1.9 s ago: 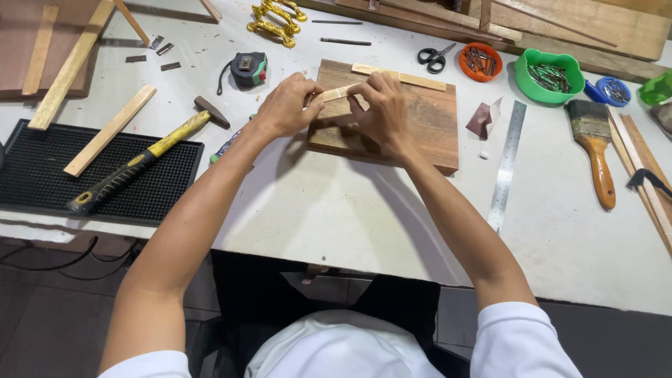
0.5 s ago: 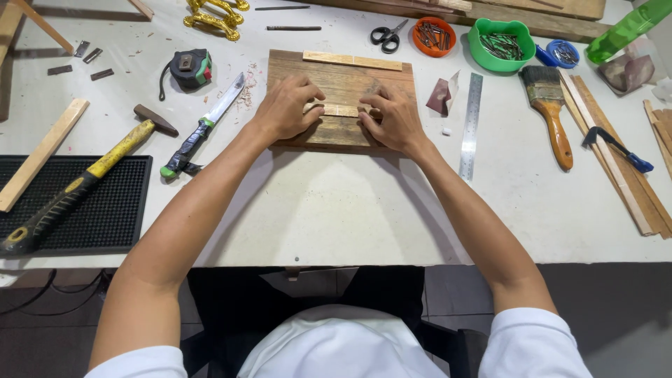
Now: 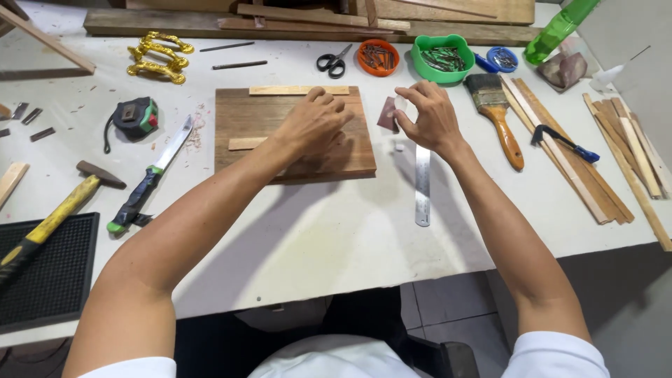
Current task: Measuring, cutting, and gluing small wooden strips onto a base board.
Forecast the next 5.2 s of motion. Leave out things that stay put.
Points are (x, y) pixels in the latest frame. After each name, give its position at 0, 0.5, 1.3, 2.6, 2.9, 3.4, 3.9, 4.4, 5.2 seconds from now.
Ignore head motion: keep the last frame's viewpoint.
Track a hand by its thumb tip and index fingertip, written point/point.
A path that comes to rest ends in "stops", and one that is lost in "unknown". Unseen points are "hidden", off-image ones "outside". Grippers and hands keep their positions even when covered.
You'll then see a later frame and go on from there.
thin wooden strip: (277, 142) (277, 142) (277, 142) (299, 141) (289, 143) (287, 147) (294, 146) stops
folded piece of sandpaper: (392, 113) (398, 109) (404, 105) (290, 139) (265, 144) (293, 142) (279, 140) (269, 138) (277, 139)
left hand: (342, 135)/(346, 115) (409, 103)/(388, 92) (399, 99)/(401, 95) (277, 138)/(285, 135) (260, 159)/(275, 146) (291, 154)/(308, 147) (267, 152)/(291, 148) (263, 151)/(282, 148) (265, 149)/(291, 148)
right hand: (398, 115)/(398, 93) (402, 117)/(409, 75) (416, 99)/(414, 87) (314, 145)/(307, 141) (309, 147)/(305, 142) (319, 151)/(321, 150) (320, 151)/(320, 149) (329, 153)/(330, 150) (335, 148)/(330, 147)

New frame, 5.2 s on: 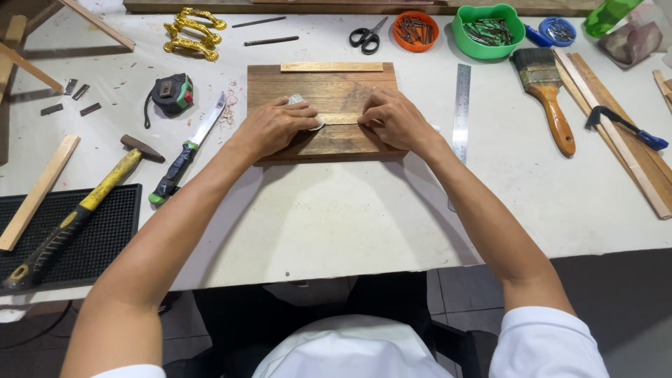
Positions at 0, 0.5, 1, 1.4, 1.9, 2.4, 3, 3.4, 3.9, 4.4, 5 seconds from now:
thin wooden strip: (328, 119) (314, 120) (312, 123) (313, 121) (306, 122) (321, 120) (311, 121) (311, 123) (313, 125) (311, 122) (310, 121)
folded piece of sandpaper: (307, 112) (346, 108) (328, 114) (350, 110) (343, 110) (316, 113) (293, 113) (265, 117) (296, 118) (271, 117) (259, 119)
left hand: (293, 123)/(320, 123) (340, 121)/(358, 119) (322, 125)/(340, 125) (342, 122)/(360, 122) (337, 124)/(354, 123) (308, 125)/(329, 124) (286, 128)/(307, 124) (256, 127)/(280, 127) (290, 130)/(309, 126) (274, 137)/(288, 129) (250, 132)/(273, 128)
right hand: (366, 124)/(361, 123) (368, 121)/(363, 106) (372, 123)/(368, 118) (372, 121)/(372, 120) (368, 120)/(365, 118) (352, 126)/(373, 124) (324, 123)/(322, 123) (326, 124)/(328, 126) (321, 127)/(326, 126) (320, 125)/(325, 123) (325, 123)/(327, 123)

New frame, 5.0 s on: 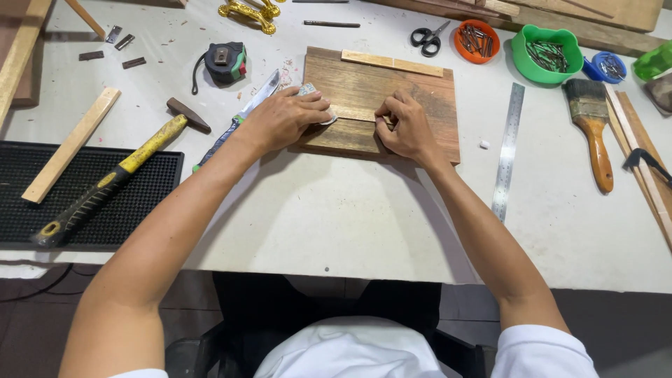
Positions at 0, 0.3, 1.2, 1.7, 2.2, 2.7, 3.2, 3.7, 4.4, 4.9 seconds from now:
folded piece of sandpaper: (318, 104) (343, 103) (357, 110) (333, 108) (339, 109) (357, 106) (362, 107) (395, 113) (401, 113) (351, 108)
left hand: (307, 117)/(330, 116) (335, 119)/(355, 116) (347, 124)/(368, 122) (323, 123)/(345, 122) (332, 124)/(348, 122) (349, 114)/(368, 120) (353, 116)/(373, 122) (391, 130)/(404, 127) (403, 137)/(407, 132) (345, 121)/(362, 119)
right hand: (381, 120)/(383, 120) (382, 119)/(380, 117) (379, 121)/(378, 118) (382, 122)/(380, 120) (382, 123)/(380, 120) (403, 124)/(401, 118) (417, 128)/(416, 125) (429, 131)/(417, 113) (425, 124)/(414, 95) (396, 124)/(419, 124)

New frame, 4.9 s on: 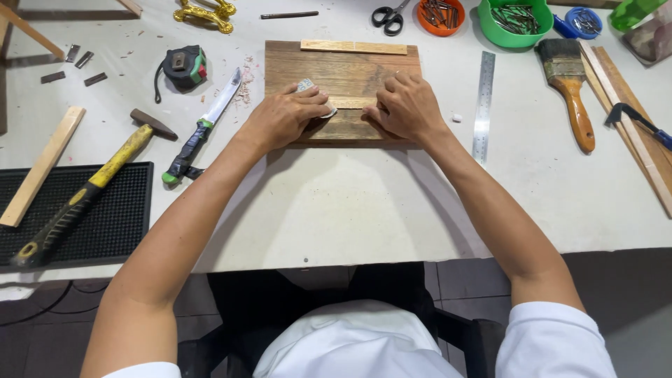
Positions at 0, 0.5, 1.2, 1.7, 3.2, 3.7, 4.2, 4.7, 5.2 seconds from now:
folded piece of sandpaper: (316, 99) (285, 97) (276, 101) (276, 100) (280, 101) (286, 102) (293, 99) (361, 95) (503, 130)
left hand: (312, 113)/(329, 109) (278, 115)/(295, 108) (270, 113)/(282, 103) (272, 106)/(278, 99) (274, 108)/(280, 97) (273, 111)/(283, 99) (278, 109)/(290, 93) (346, 104)/(363, 92) (483, 137)/(513, 132)
right hand: (365, 110)/(389, 107) (320, 107)/(323, 104) (303, 105)/(306, 104) (300, 109)/(304, 106) (299, 105)/(304, 103) (298, 102)/(303, 97) (301, 108)/(300, 94) (375, 102)/(379, 100) (521, 142)/(525, 142)

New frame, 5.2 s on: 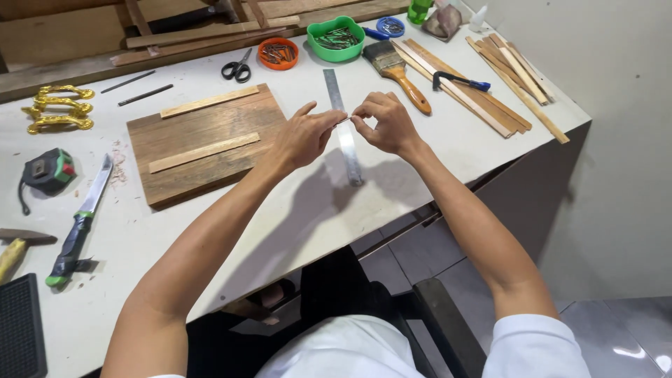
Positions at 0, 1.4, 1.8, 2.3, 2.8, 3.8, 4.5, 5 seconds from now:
thin wooden strip: (206, 152) (206, 152) (206, 152) (206, 152) (202, 148) (187, 129) (144, 144) (116, 164)
folded piece of sandpaper: (345, 118) (356, 94) (358, 87) stops
left hand: (327, 127)/(345, 115) (352, 104)/(362, 94) (338, 107)/(352, 91) (257, 130)/(263, 116) (184, 154)/(182, 137) (173, 138)/(172, 132) (133, 153)/(137, 160) (113, 165)/(126, 170)
right hand: (354, 120)/(357, 119) (371, 103)/(371, 102) (368, 102)/(366, 97) (289, 122)/(285, 115) (225, 145)/(222, 137) (215, 135)/(207, 128) (177, 153)/(174, 145) (143, 169)/(141, 165)

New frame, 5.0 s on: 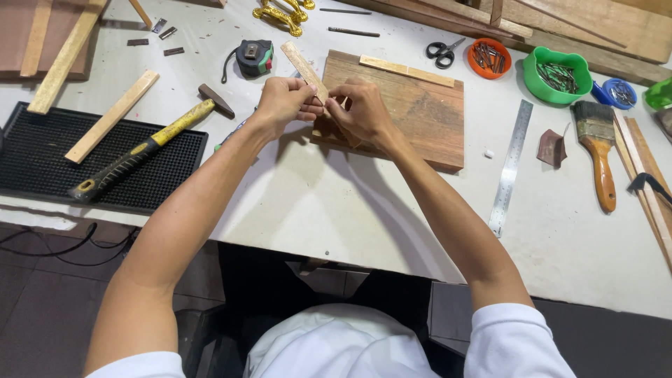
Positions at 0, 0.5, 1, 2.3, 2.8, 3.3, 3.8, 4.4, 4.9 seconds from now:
thin wooden strip: (318, 88) (321, 90) (299, 123) (398, 116) (395, 115) (414, 112) (408, 93) stops
folded piece of sandpaper: (552, 147) (552, 147) (552, 147) (552, 147) (552, 147) (552, 147) (552, 147) (552, 147) (557, 133)
left hand: (314, 86)/(318, 96) (318, 83)/(328, 86) (310, 106)/(313, 104) (387, 112)/(387, 110) (382, 115)/(385, 111) (402, 118)/(407, 101) (502, 148)/(525, 126) (549, 140)/(573, 122) (582, 126)/(557, 112)
right hand: (330, 103)/(329, 98) (328, 97)/(327, 95) (315, 88)/(314, 85) (410, 118)/(413, 113) (405, 121)/(407, 118) (427, 126)/(430, 108) (555, 161)/(570, 135) (573, 160)/(605, 125) (551, 155)/(581, 113)

